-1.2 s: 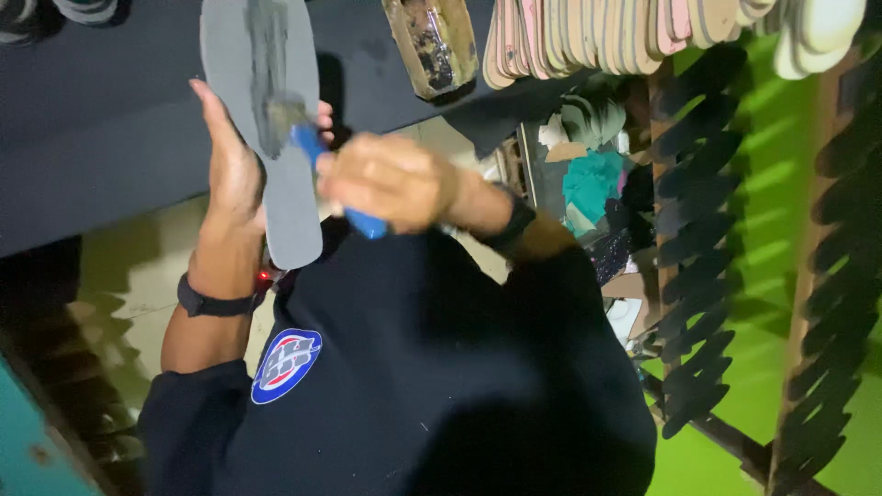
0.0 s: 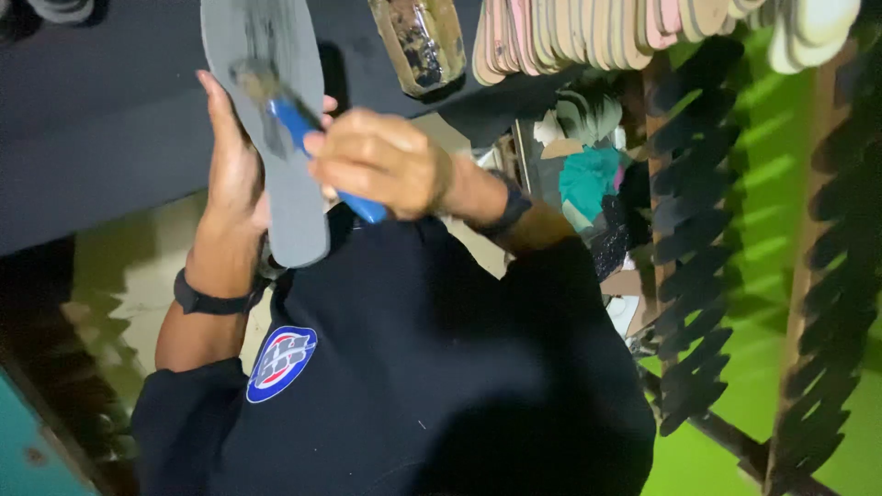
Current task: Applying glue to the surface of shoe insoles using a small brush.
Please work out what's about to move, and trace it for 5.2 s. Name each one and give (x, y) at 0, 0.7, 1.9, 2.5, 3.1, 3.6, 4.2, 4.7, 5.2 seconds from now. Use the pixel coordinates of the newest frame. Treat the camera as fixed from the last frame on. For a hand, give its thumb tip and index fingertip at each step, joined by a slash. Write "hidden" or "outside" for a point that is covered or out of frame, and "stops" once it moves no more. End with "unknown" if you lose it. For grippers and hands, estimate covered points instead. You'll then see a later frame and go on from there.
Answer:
gray shoe insole: (273, 99) (269, 98) (301, 150) (295, 101) (317, 72) (396, 81) (404, 35) (399, 45) (430, 47)
blue-handled glue brush: (306, 138) (326, 178) (380, 169) (341, 121) (378, 225) (576, 112) (527, 48) (541, 49) (603, 84)
left hand: (198, 83)/(306, 82) (188, 89)/(306, 84) (248, 154)/(310, 112) (245, 126)/(323, 131) (253, 80)/(337, 85) (366, 100)/(395, 78) (394, 78)/(403, 38) (391, 83)/(396, 38) (384, 41)/(452, 30)
right hand: (319, 183)/(315, 161) (335, 218)/(327, 198) (401, 161)/(391, 142) (342, 173)/(349, 164) (382, 240)/(388, 220) (592, 112)/(607, 92) (516, 53)/(527, 32) (538, 59)/(549, 40) (647, 97)/(643, 75)

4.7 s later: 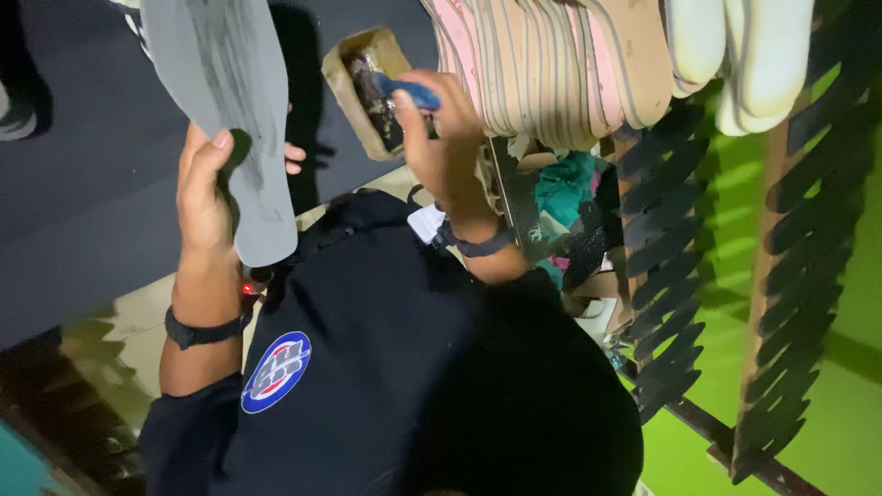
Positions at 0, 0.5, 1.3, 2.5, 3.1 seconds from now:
gray shoe insole: (237, 94) (253, 100) (194, 109) (198, 123) (182, 123)
blue-handled glue brush: (397, 88) (421, 139) (310, 175) (271, 136) (279, 194)
left hand: (225, 136)/(241, 84) (182, 104)/(287, 77) (125, 135)/(214, 65) (135, 149)/(215, 113) (125, 150)/(187, 108)
right hand: (396, 98)/(402, 79) (466, 151)/(463, 128) (334, 212)/(332, 181) (300, 161)/(296, 142) (297, 231)/(290, 196)

